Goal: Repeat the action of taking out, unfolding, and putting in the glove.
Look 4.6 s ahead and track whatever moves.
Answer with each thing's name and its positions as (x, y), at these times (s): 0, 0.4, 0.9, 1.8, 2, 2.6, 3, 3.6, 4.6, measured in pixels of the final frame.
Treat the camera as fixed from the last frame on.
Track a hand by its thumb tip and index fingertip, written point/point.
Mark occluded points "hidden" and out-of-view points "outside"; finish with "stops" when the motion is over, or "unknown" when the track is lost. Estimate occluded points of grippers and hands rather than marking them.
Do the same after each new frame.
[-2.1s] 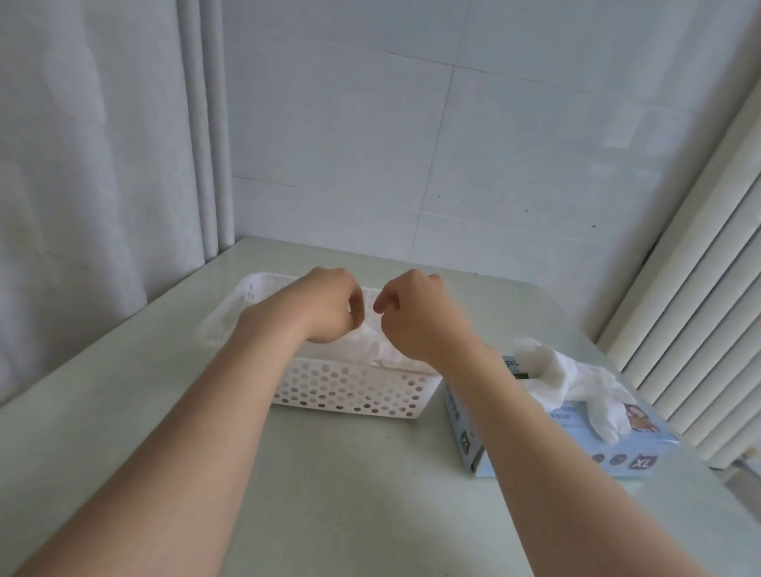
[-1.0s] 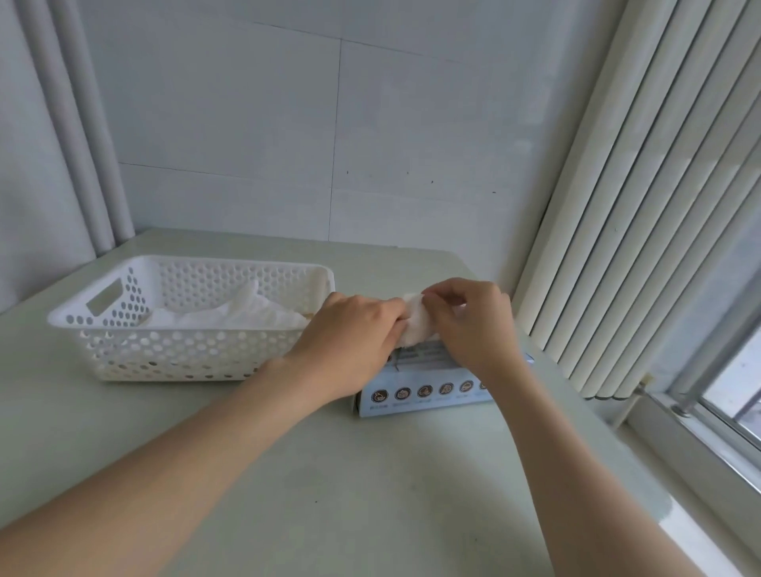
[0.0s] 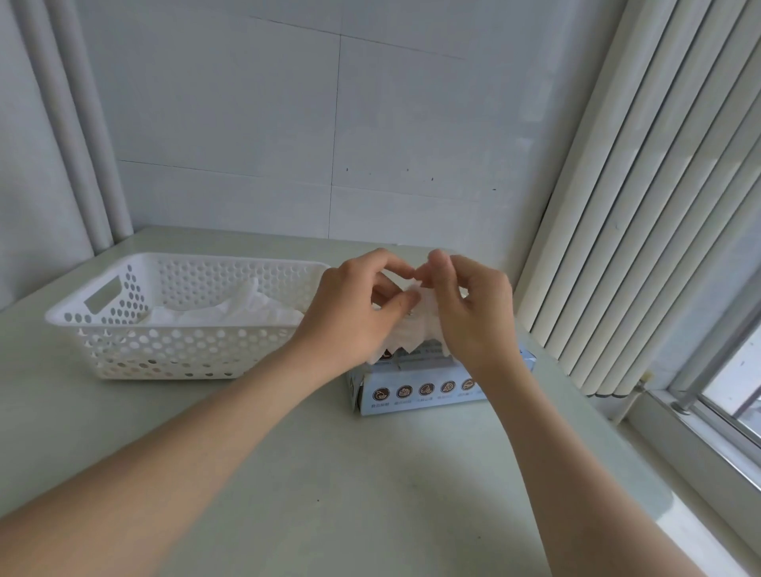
white disposable glove: (416, 321) (414, 318) (413, 326) (366, 261) (364, 275) (398, 302) (389, 296) (394, 309) (371, 338)
left hand: (421, 294)/(415, 278) (402, 295)/(409, 284) (408, 306)/(408, 306) (328, 217)/(332, 228) (338, 225)/(336, 241) (401, 272)/(391, 262) (372, 228)/(363, 262) (400, 265)/(400, 251) (386, 250)/(398, 244)
right hand: (439, 254)/(418, 276) (455, 302)/(438, 244) (421, 281)/(414, 271) (424, 323)/(410, 314) (423, 315)/(432, 342) (432, 260)/(412, 269) (439, 279)/(415, 285) (430, 252)/(418, 273) (407, 279)/(405, 221)

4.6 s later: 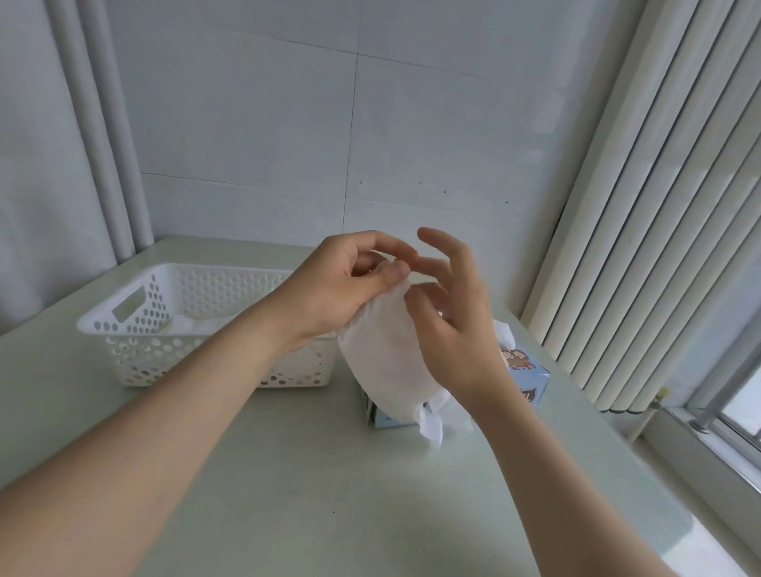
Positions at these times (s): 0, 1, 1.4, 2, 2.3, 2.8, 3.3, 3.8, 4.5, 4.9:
white disposable glove: (388, 351) (326, 304) (271, 292) (228, 320) (226, 318) (235, 318) (234, 317) (251, 321) stops
white disposable glove: (503, 335) (503, 335) (503, 335) (503, 335) (503, 335) (503, 335) (503, 335) (503, 335) (503, 335) (428, 328)
left hand: (403, 265)/(414, 259) (295, 203)/(303, 207) (222, 225)/(225, 219) (165, 283)/(196, 273) (159, 284)/(190, 275) (208, 347)/(204, 330) (215, 347)/(194, 335) (253, 283)/(253, 278) (418, 298)/(424, 300) (438, 331)/(434, 314)
right hand: (423, 293)/(422, 237) (369, 255)/(372, 264) (318, 239)/(319, 243) (249, 295)/(268, 281) (265, 299)/(274, 304) (258, 326)/(274, 306) (288, 301)/(283, 302) (291, 280)/(278, 277) (462, 306)/(444, 290) (452, 321)/(453, 322)

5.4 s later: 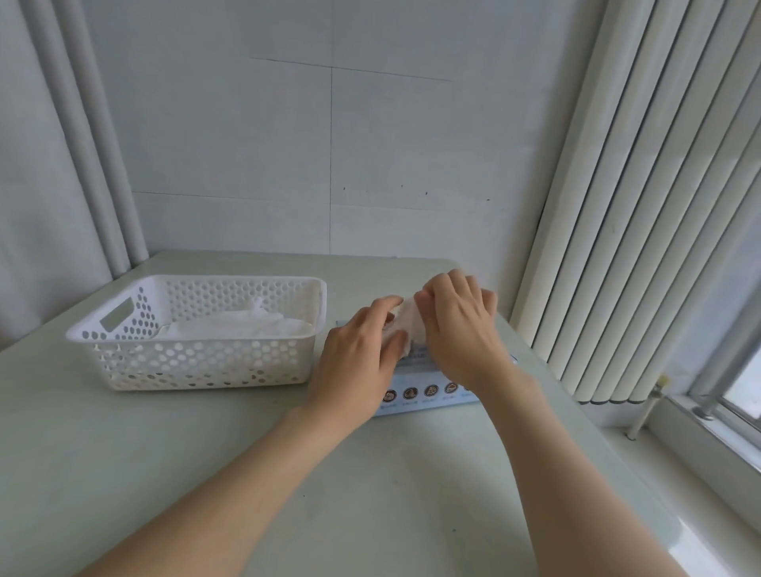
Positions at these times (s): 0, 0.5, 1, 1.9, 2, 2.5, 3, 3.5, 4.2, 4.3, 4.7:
white disposable glove: (407, 321) (432, 324) (436, 317) (414, 285) (402, 289) (324, 319) (280, 277) (227, 298) (193, 319) (198, 321) (205, 315)
left hand: (401, 332)/(402, 307) (401, 329)/(405, 327) (394, 343)/(414, 322) (374, 282)/(391, 304) (374, 273)/(384, 285) (326, 234)/(334, 249) (270, 206)/(245, 249) (194, 243)/(181, 273) (148, 314)/(174, 293) (158, 322)/(187, 317) (160, 329)/(173, 327)
right hand: (427, 291)/(430, 303) (444, 252)/(453, 289) (475, 244)/(487, 296) (476, 236)/(427, 269) (457, 239)/(422, 272) (354, 301)/(364, 263) (326, 246)/(334, 256) (258, 277)/(265, 261) (239, 341)/(257, 322) (253, 336)/(257, 322) (276, 314)/(262, 307)

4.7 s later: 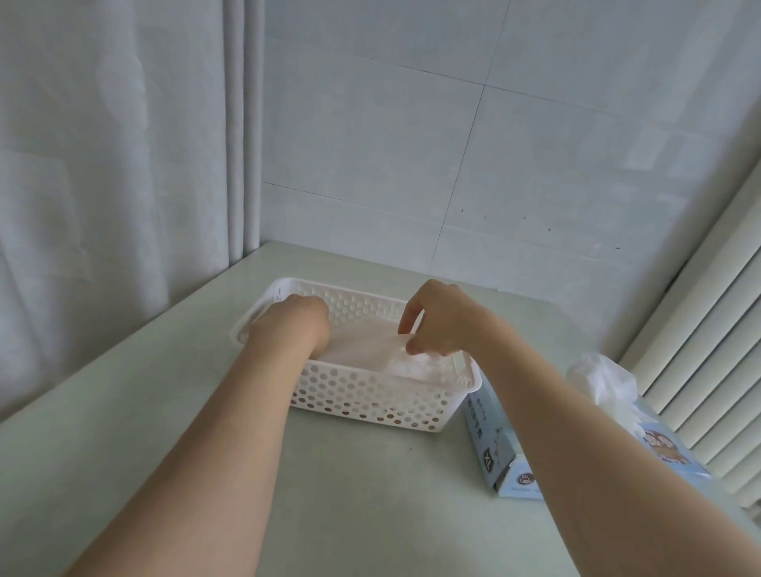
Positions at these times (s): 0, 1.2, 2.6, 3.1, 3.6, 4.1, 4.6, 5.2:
white disposable glove: (366, 346) (420, 374) stops
white disposable glove: (609, 385) (609, 385) (603, 388) (581, 360) (601, 397) (575, 416) (579, 422) (542, 368)
left hand: (297, 339)/(305, 338) (475, 328)/(496, 328) (566, 350)/(561, 378) (523, 314)/(534, 330) (557, 343)/(577, 357) (584, 370)/(587, 342) (589, 320)/(564, 355) (521, 258)/(505, 280)
right hand: (414, 348)/(401, 338) (570, 342)/(547, 323) (587, 404)/(641, 329) (564, 406)/(602, 417) (647, 357)/(650, 422) (607, 368)/(594, 357) (606, 361)/(603, 371) (601, 353)/(582, 349)

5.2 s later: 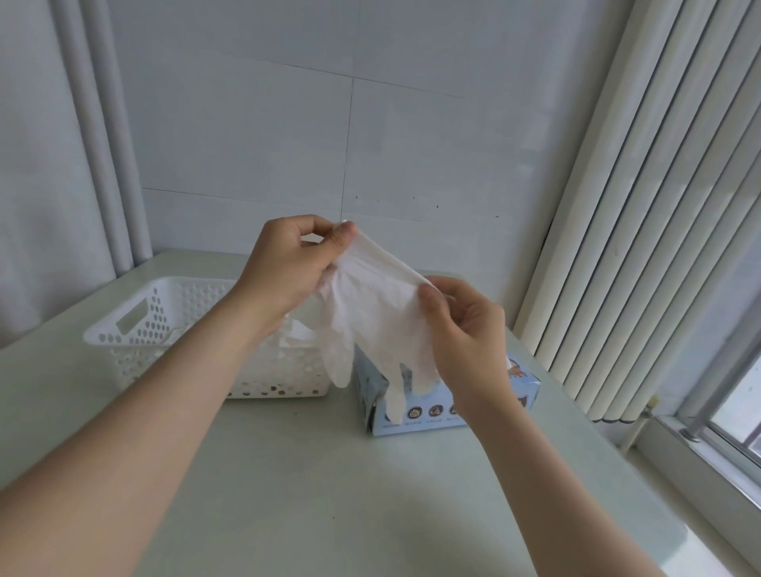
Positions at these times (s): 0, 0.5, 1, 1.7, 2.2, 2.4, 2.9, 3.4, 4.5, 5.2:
white disposable glove: (375, 312) (323, 301) (258, 316) (225, 329) (233, 336) (248, 333) stops
white disposable glove: hidden (478, 347) (478, 347) (478, 347) (478, 347) (478, 347) (478, 347) (429, 343) (444, 328) (451, 304)
left hand: (352, 221)/(348, 243) (295, 225)/(278, 246) (216, 269)/(194, 287) (177, 306)/(194, 296) (182, 338)/(202, 325) (230, 295)/(251, 297) (358, 320)/(383, 311) (419, 353)/(404, 358) (429, 349)/(433, 342) (429, 371)/(415, 386)
right hand: (429, 293)/(413, 292) (378, 276)/(361, 278) (284, 281)/(287, 281) (238, 342)/(255, 313) (260, 350)/(259, 334) (280, 297)/(265, 306) (433, 319)/(411, 317) (437, 320)/(430, 326) (447, 321)/(439, 324) (513, 266)/(493, 278)

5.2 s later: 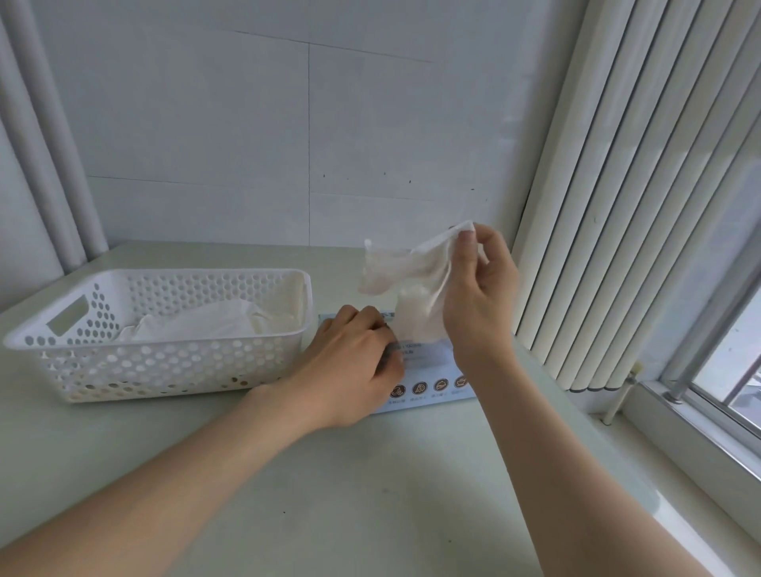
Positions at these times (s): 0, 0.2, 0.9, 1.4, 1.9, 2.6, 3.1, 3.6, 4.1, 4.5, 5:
white disposable glove: (419, 280) (425, 283) (352, 312) (306, 321) (255, 259) (173, 290) (159, 312) (171, 308) stops
left hand: (392, 350)/(378, 367) (403, 341)/(384, 357) (338, 223)/(322, 264) (318, 208)/(308, 239) (257, 169)/(241, 205) (155, 247)/(139, 272) (129, 292)/(120, 277) (195, 340)/(181, 317) (174, 352)/(183, 319) (230, 271)/(253, 274) (365, 308)/(379, 302)
right hand: (472, 232)/(452, 247) (480, 227)/(458, 245) (408, 275)/(376, 255) (379, 327)/(378, 336) (359, 248)/(341, 267) (254, 265)/(275, 287) (230, 296)/(250, 272) (271, 327)/(264, 315) (277, 298)/(256, 301) (283, 270)/(268, 258) (405, 313)/(396, 294)

